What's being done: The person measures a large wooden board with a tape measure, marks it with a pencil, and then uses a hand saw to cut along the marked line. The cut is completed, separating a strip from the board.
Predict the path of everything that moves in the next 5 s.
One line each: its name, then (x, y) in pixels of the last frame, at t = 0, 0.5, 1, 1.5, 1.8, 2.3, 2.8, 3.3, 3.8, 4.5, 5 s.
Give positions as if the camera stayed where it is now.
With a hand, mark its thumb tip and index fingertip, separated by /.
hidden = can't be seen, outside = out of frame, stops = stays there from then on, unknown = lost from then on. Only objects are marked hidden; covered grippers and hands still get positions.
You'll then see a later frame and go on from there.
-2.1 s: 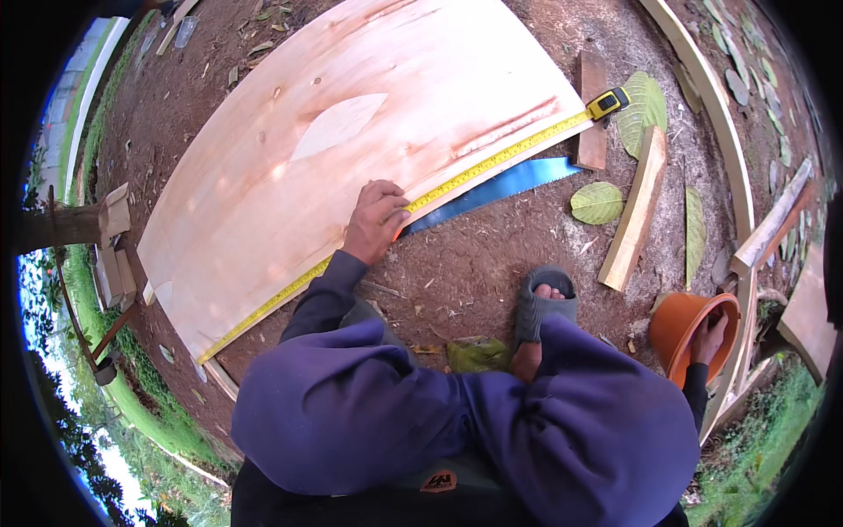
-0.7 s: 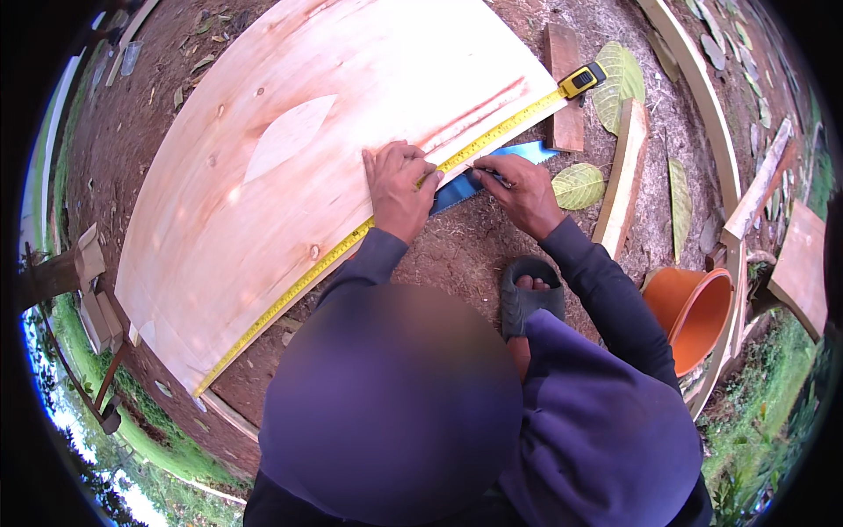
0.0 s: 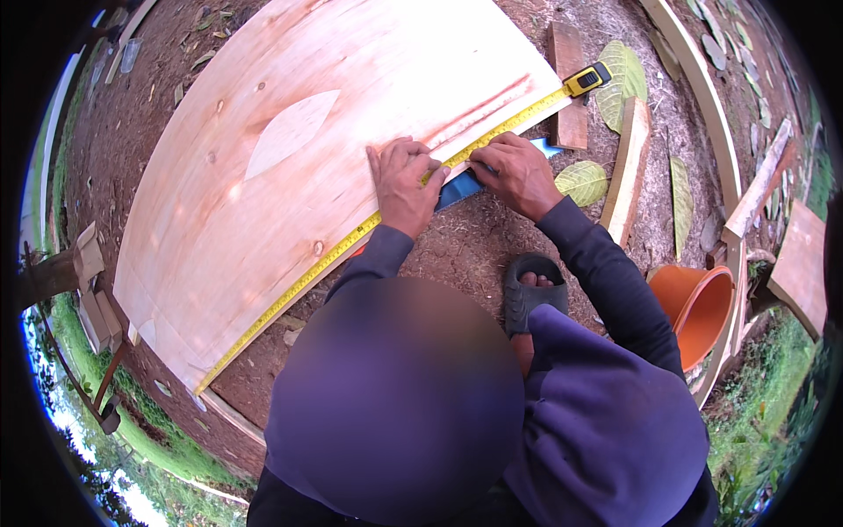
yellow and black tape measure: (586, 79) (586, 79) (585, 80) (585, 79) (584, 80) (594, 67) (575, 80) (583, 88) (640, 81) hidden hidden
short pencil: (477, 166) (477, 168) (476, 166) (478, 167) (549, 134) hidden hidden hidden hidden hidden hidden
right hand: (477, 167)/(480, 162) (476, 168)/(481, 165) (476, 167)/(483, 166) (478, 167)/(483, 165) (559, 132)/(550, 126) (572, 75)/(609, 47) (554, 89)/(585, 64) (563, 85)/(599, 67) (603, 67)/(642, 63) unknown

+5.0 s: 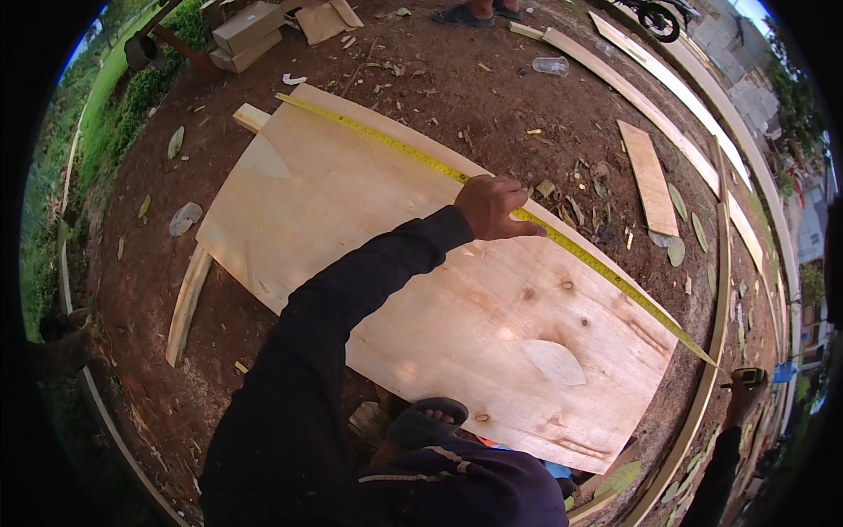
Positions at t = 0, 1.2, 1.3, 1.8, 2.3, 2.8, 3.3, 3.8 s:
yellow and black tape measure: (747, 378) (715, 370) (718, 371) (710, 367) (706, 360) (705, 360) (704, 342) (698, 339)
left hand: (537, 235)/(507, 210) (554, 244)/(528, 218) (552, 244)/(528, 221) (549, 247)/(526, 222) (549, 242)/(528, 217) (547, 241)/(530, 219) (541, 227)/(540, 209) (574, 253)/(580, 247)
right hand: (740, 375)/(763, 369) (708, 371)/(721, 372) (714, 372)/(727, 374) (701, 369)/(717, 371) (697, 366)/(710, 365) (695, 367)/(707, 363) (692, 347)/(708, 348) (686, 339)/(709, 344)

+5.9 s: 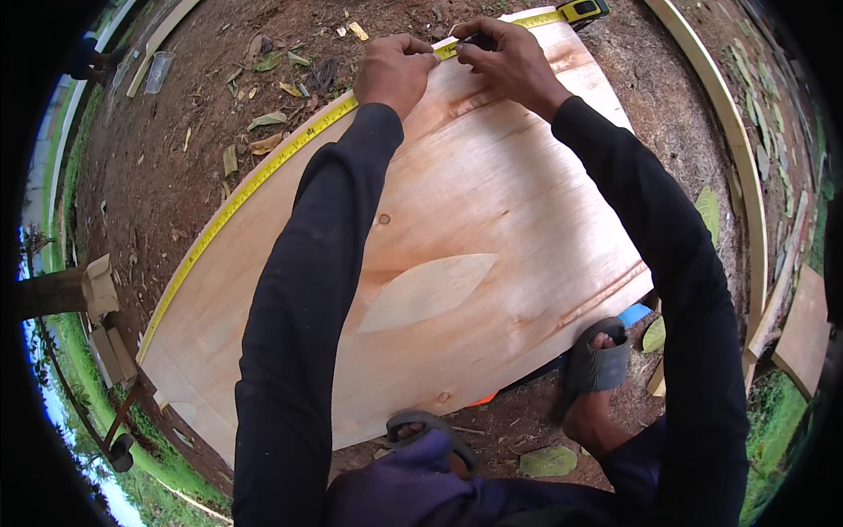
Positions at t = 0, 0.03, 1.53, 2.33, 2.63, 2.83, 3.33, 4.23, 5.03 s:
yellow and black tape measure: (582, 9) (584, 9) (582, 8) (584, 9) (571, 5) (585, 9) (586, 0) (695, 129) (705, 308)
left hand: (436, 57)/(430, 55) (437, 56)/(431, 54) (437, 55)/(427, 51) (438, 55)/(429, 52) (434, 52)/(425, 46) (438, 55)/(429, 52) (420, 37)/(407, 36) (344, 264)/(325, 238) (450, 344)/(443, 309)
right hand: (460, 45)/(463, 35) (456, 46)/(458, 37) (456, 52)/(458, 46) (458, 55)/(459, 45) outside/(573, 8) (612, 7)/outside (598, 10)/outside (705, 156)/(711, 137) (711, 336)/(723, 330)

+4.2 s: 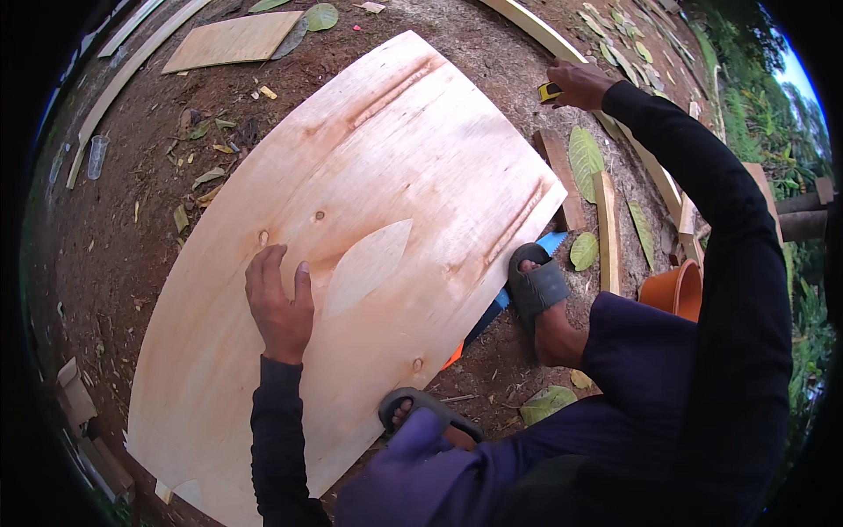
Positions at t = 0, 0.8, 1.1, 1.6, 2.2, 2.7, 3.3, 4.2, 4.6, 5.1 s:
yellow and black tape measure: (551, 91) (626, 229) (633, 230) (644, 233) (644, 233) (612, 245) (539, 271) (576, 289) (570, 305) (453, 302)
short pencil: hidden hidden (601, 188) (523, 155) (533, 184) (539, 206) (545, 240) hidden hidden hidden
large plywood board: (329, 270) (329, 270) (329, 270) (308, 282) (290, 304) (301, 320) stops
left hand: (301, 267)/(283, 247) (407, 320)/(391, 290) (405, 330)/(383, 311) (470, 383)/(444, 368) (435, 408)/(419, 399) (419, 377)/(408, 366) (469, 341)/(455, 324) (279, 450)/(270, 447) (203, 517)/(203, 514) (212, 465)/(212, 460)
right hand: (558, 103)/(559, 88) (638, 241)/(648, 233) (605, 197)/(600, 190) (524, 162)/(521, 149) (525, 204)/(527, 200) (635, 220)/(654, 209) (543, 297)/(536, 252) (569, 246)/(560, 237) (563, 235)/(560, 225) (447, 315)/(459, 303)

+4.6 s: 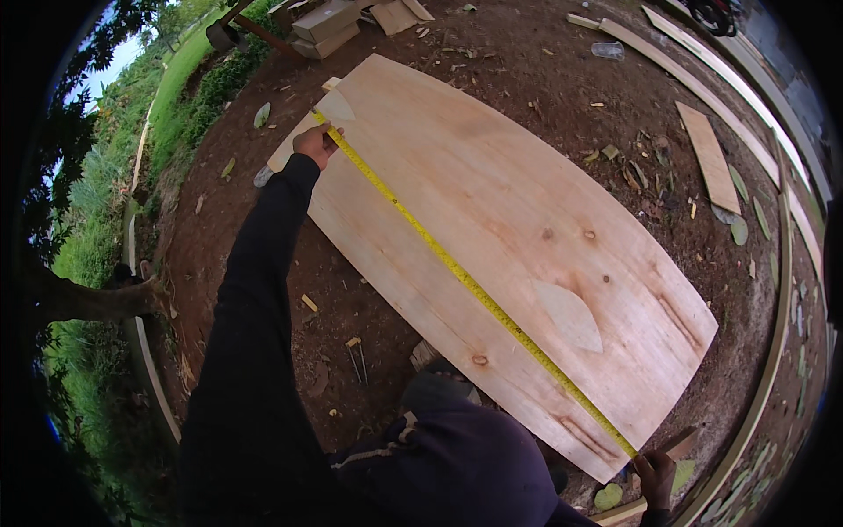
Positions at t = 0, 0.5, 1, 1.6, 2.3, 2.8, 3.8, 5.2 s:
yellow and black tape measure: (641, 461) (605, 384) (608, 381) (607, 360) (681, 386) (675, 396) (669, 391) (675, 382)
short pencil: hidden hidden hidden (637, 351) (656, 352) (668, 352) (637, 352) (685, 364)
left hand: (326, 123)/(328, 125) (386, 152)/(389, 153) (389, 151)/(393, 153) (384, 156)/(365, 142) (580, 334)/(599, 315) (607, 353)/(623, 337) stops
right hand: (637, 465)/(641, 461) (596, 381)/(602, 390) (599, 376)/(605, 381) (618, 362)/(621, 369) (671, 380)/(682, 377) (658, 372)/(666, 353) (637, 358)/(636, 357) (668, 379)/(680, 367)

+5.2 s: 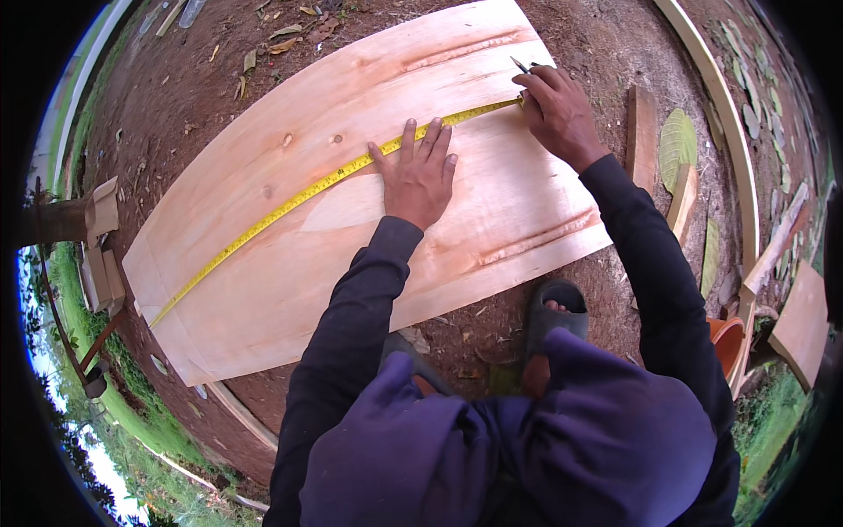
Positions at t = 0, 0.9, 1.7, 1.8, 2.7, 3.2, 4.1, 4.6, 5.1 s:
yellow and black tape measure: (529, 96) (412, 236) (661, 221) (698, 240) (691, 258) stops
short pencil: (520, 66) hidden hidden hidden hidden (550, 177) (544, 260) (445, 280) (462, 237)
large plywood board: (342, 195) (342, 195) (342, 195) (342, 195) (218, 97) (307, 86) (303, 166) (285, 181) (285, 181)
hand saw with blue blade and orange handle: (615, 202) (615, 202) (615, 202) (615, 202) (615, 202) (499, 218) (518, 284) (446, 265) (366, 227)
left hand: (450, 157)/(445, 128) (512, 317)/(511, 302) (433, 315)/(431, 278) (426, 315)/(428, 272) (193, 70)/(192, 27) (290, 156)/(324, 93) (324, 271)/(345, 227) (389, 277)/(394, 262) (352, 225)/(367, 231)
right hand: (526, 98)/(519, 76) (402, 257)/(417, 232) (639, 208)/(657, 209) (684, 222)/(701, 234) (560, 209)/(575, 175) (537, 225)/(547, 182) (558, 298)/(545, 279) (479, 298)/(461, 294) (458, 275)/(458, 255)

